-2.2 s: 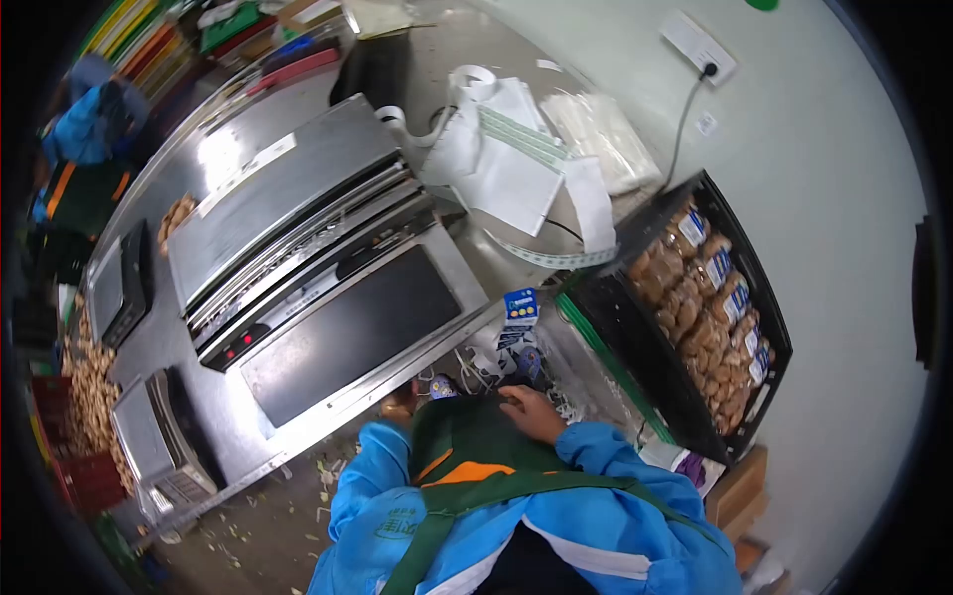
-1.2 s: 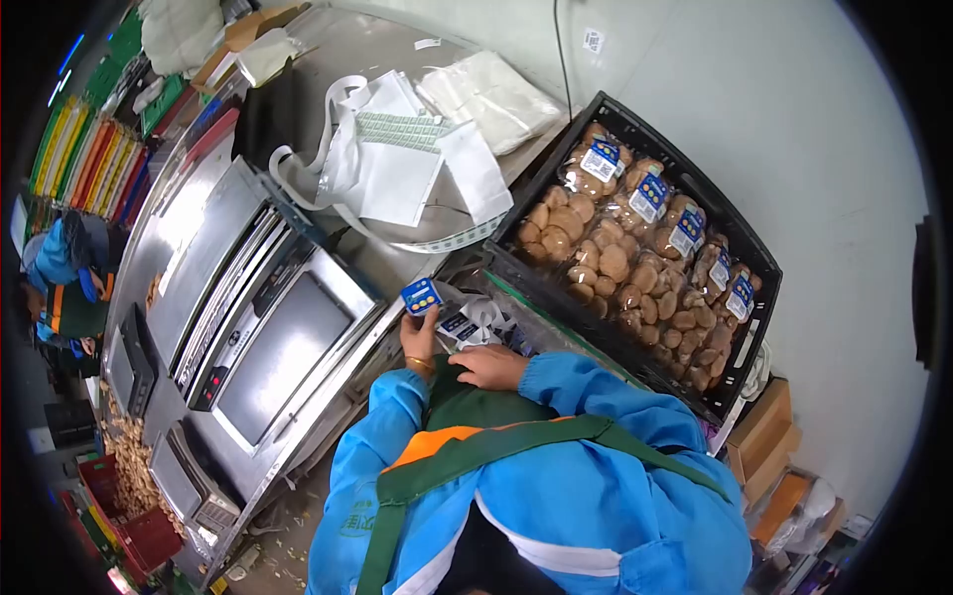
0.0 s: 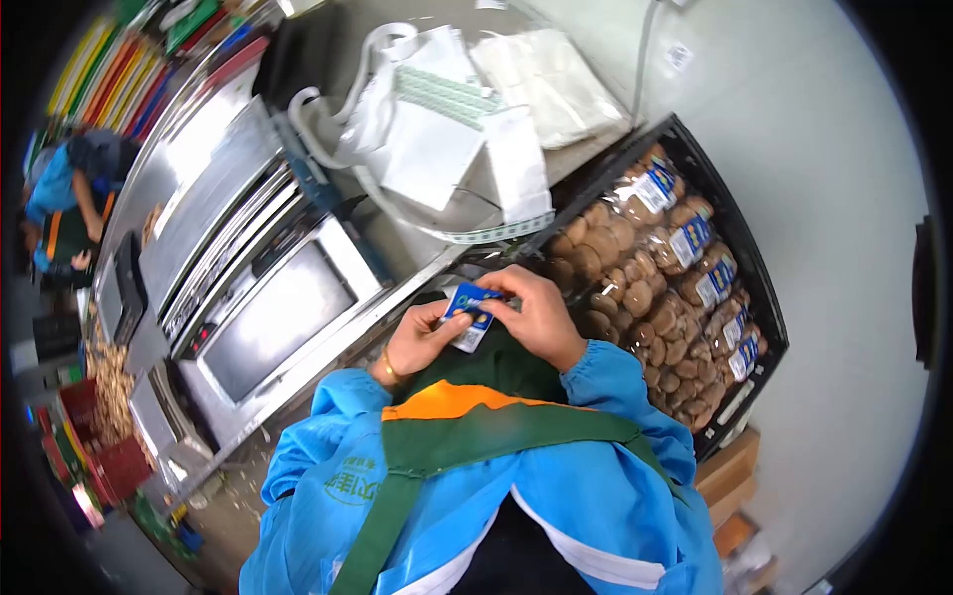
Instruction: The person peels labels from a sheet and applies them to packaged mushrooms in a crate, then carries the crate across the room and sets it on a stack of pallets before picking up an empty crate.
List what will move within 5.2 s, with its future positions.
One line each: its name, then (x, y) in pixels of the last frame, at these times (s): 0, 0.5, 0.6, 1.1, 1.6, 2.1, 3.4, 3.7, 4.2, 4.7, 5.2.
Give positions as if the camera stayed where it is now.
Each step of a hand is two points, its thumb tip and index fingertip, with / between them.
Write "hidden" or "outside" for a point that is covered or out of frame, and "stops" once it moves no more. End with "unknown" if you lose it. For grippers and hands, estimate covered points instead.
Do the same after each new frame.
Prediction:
strip of blue labels on white backing: (465, 321) (454, 287) (458, 303) (469, 324) (499, 303) (470, 300) (539, 319) (495, 327) (486, 326) (471, 304) (520, 312)
blue and white product label: (472, 305) (595, 274) (593, 266) (579, 246) stops
blue and white product label: hidden hidden hidden hidden (495, 338) (635, 317) (629, 306) stops
left hand: (466, 319)/(475, 319) (445, 249)/(463, 253) (457, 269)/(474, 287) (462, 329)/(493, 337) (503, 279)/(518, 296) (469, 242)/(499, 261) (479, 243)/(504, 256) (493, 278)/(519, 302) (516, 390)/(512, 381) (484, 294)/(502, 319) (520, 300)/(533, 311)
right hand: (487, 305)/(484, 287) (626, 263)/(629, 259) (615, 250)/(621, 247) (586, 253)/(609, 223) (518, 352)/(517, 327) (663, 312)/(666, 307) (607, 372)/(611, 364) (687, 340)/(693, 334) (665, 353)/(687, 327) (531, 344)/(518, 328) (541, 369)/(544, 348)

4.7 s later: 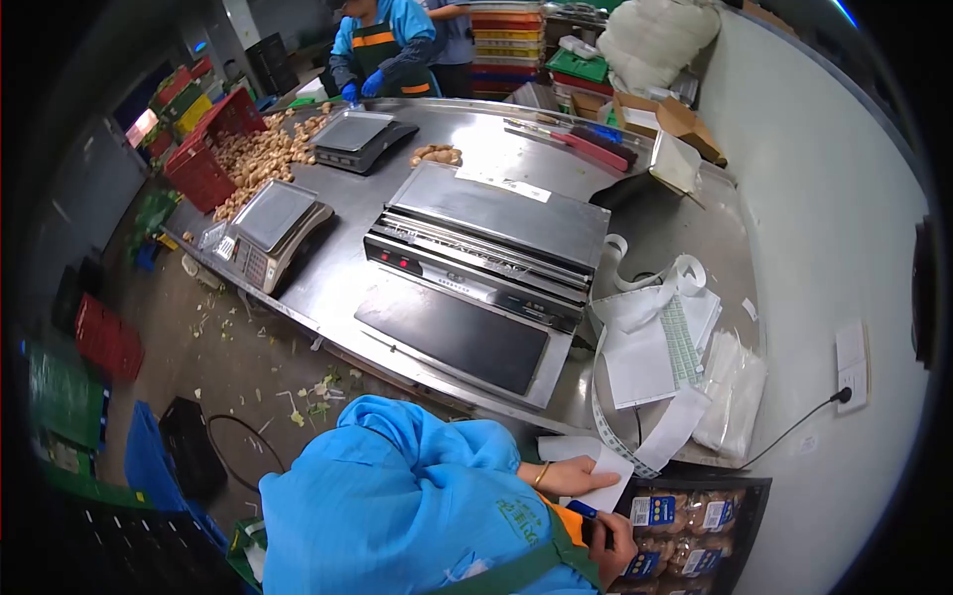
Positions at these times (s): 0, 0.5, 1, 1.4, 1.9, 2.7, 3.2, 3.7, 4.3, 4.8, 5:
strip of blue labels on white backing: (596, 476) (619, 510) (611, 502) (604, 537) (606, 538) (627, 482) (616, 538) (628, 533) (600, 501) (579, 486) (581, 472)
left hand: (621, 479)/(602, 500) (623, 500)/(613, 512) (659, 455)/(656, 473) (629, 518)/(609, 531) (629, 525)/(613, 531) (649, 455)/(650, 470) (625, 519)/(600, 536) (619, 531)/(594, 548) (555, 535)/(558, 532) (588, 473)/(584, 493) (583, 462)/(586, 479)
right hand: (596, 527)/(607, 512) (592, 543)/(610, 535) outside outside (598, 592)/(631, 582) outside outside outside outside (644, 560)/(648, 552) (586, 509)/(594, 489)

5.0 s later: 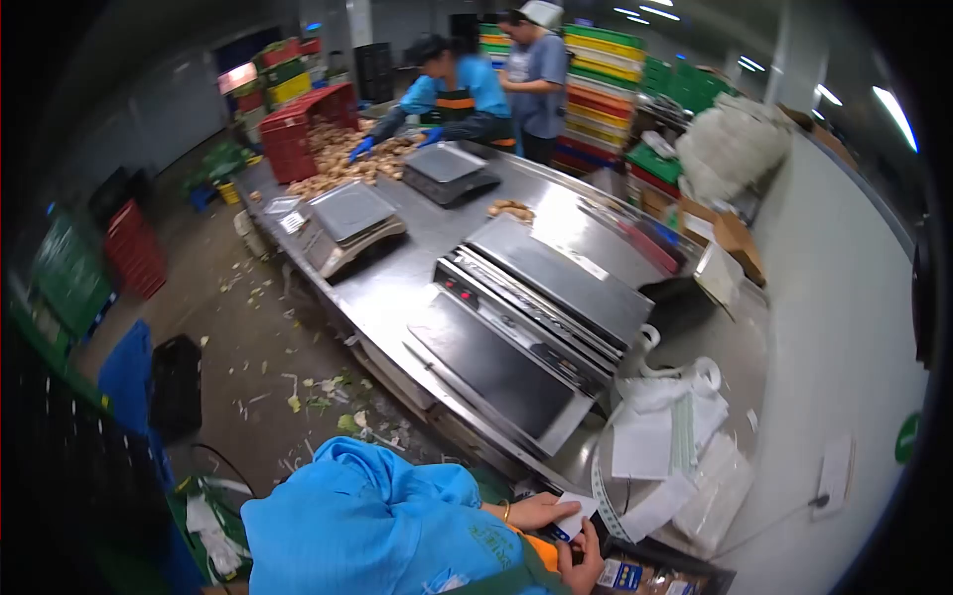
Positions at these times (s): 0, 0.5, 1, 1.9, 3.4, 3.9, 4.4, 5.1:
strip of blue labels on white backing: (573, 515) (550, 480) (558, 470) (566, 484) (592, 508) (569, 518) (569, 518) (554, 511)
left hand: (579, 504)/(576, 523) (544, 451)/(542, 449) (513, 247)/(526, 194) (529, 331)/(535, 314) (584, 497)/(608, 466) (565, 523)/(583, 498) (568, 528)/(582, 512) (563, 519)/(566, 509)
right hand: (568, 550)/(580, 534) (553, 502)/(552, 494) (559, 465)/(557, 461) (568, 474)/(568, 472) (591, 518)/(596, 510) (587, 527)/(592, 520) (587, 525)/(591, 520) (576, 517)/(578, 513)

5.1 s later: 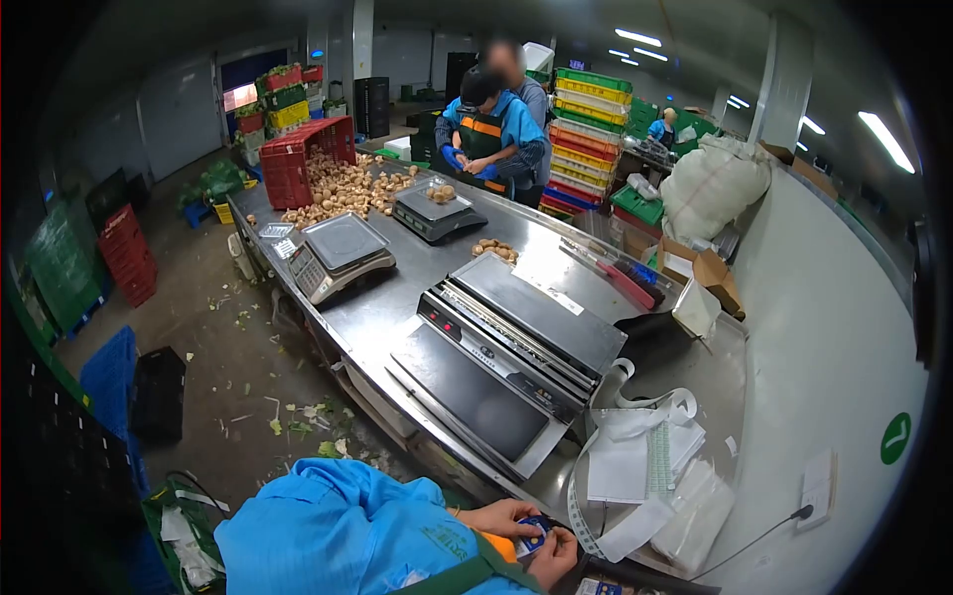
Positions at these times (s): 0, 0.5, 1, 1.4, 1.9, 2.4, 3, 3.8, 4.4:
strip of blue labels on white backing: (532, 535) (535, 533) (537, 527) (537, 526) (533, 526) (520, 506) (514, 527) stops
sheet of small green stickers: (628, 464) (628, 464) (628, 464) (628, 464) (628, 464) (628, 464) (628, 464) (660, 476) (671, 488)
blank white backing sheet: (634, 530) (634, 530) (634, 530) (634, 530) (634, 530) (634, 530) (636, 531) (637, 442) (682, 447)
left hand: (538, 534)/(541, 526) (538, 529)/(530, 532) (542, 520)/(537, 524) (546, 514)/(541, 520) (544, 509)/(536, 519) (525, 522)/(521, 524) (632, 528)/(627, 524) (661, 413)/(671, 411) (723, 455)/(739, 450)
right hand: (551, 535)/(554, 531) (554, 534)/(569, 525) (558, 535)/(583, 524) (556, 532)/(576, 522) (555, 532)/(569, 521) (560, 535)/(574, 526) (580, 564)/(585, 557) (649, 485)/(652, 484) (696, 508)/(699, 505)

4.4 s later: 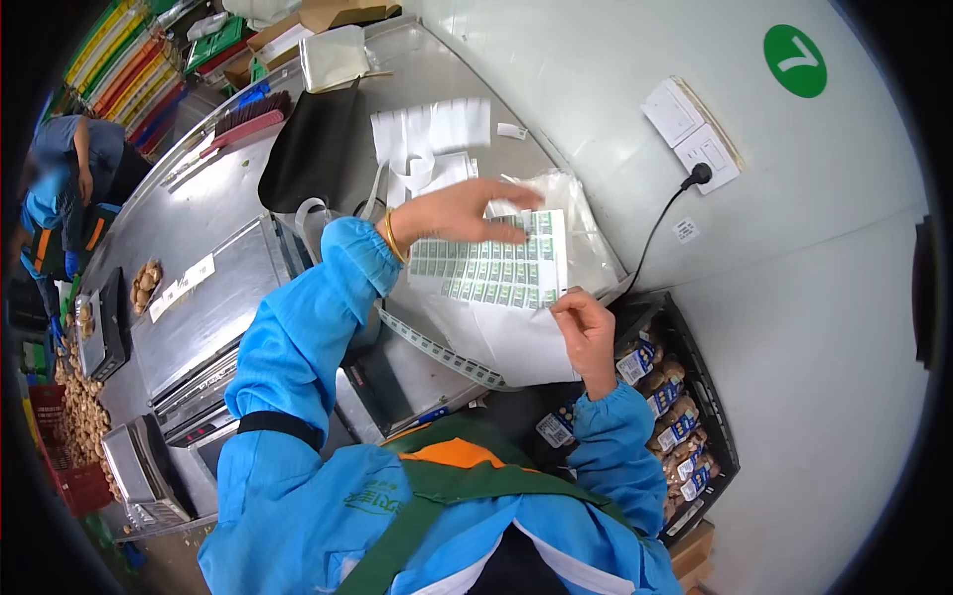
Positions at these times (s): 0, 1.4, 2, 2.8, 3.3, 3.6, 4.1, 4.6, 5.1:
sheet of small green stickers: (499, 283) (444, 334) (476, 321) (463, 323) stops
small white paper scrap: hidden (525, 366) (561, 457) (395, 559) (362, 563) (322, 561) (322, 558) (326, 559) (349, 557)
left hand: (519, 242)/(536, 200) (435, 361)/(449, 337) (416, 323)/(378, 273) (390, 566)/(389, 554) (358, 569)/(358, 559) (315, 563)/(311, 556) (320, 567)/(313, 556) (323, 568)/(319, 552) (340, 563)/(341, 545)
right hand: (555, 311)/(554, 308) (526, 374)/(521, 368) (564, 465)/(557, 453) (401, 558)/(399, 555) (372, 563)/(366, 563) (329, 563)/(324, 557) (327, 558)/(328, 555) (337, 565)/(332, 562) (352, 561)/(351, 558)

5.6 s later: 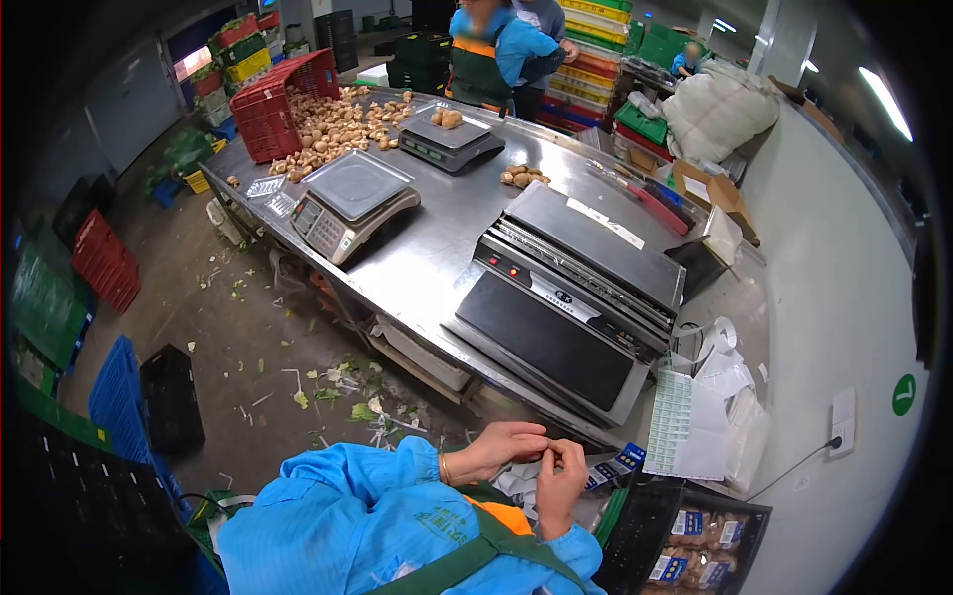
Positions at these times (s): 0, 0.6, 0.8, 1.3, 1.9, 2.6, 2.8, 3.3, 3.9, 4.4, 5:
sheet of small green stickers: (685, 427) (685, 427) (685, 427) (685, 427) (685, 427) (685, 427) (685, 427) (686, 431) (689, 425) (712, 445) (690, 460)
small white paper scrap: (549, 445) (541, 444) (540, 449) (528, 454) (531, 471) hidden hidden hidden hidden hidden hidden
left hand: (541, 442)/(545, 433) (533, 442)/(539, 434) (531, 444)/(536, 437) (521, 453)/(529, 445) (526, 469)/(532, 466) (447, 471)/(442, 468) (460, 463)/(455, 455) (661, 415)/(670, 406) (697, 389)/(698, 375) (716, 393)/(731, 382) (742, 402)/(741, 400)
right hand: (550, 450)/(551, 447) (541, 452)/(543, 445) (538, 454)/(540, 450) (526, 459)/(528, 455) (532, 473)/(531, 466) (601, 513)/(603, 503) (645, 485)/(649, 473) (657, 455)/(678, 472) (701, 458)/(713, 460) (729, 488)/(743, 482) (717, 516)/(720, 516)

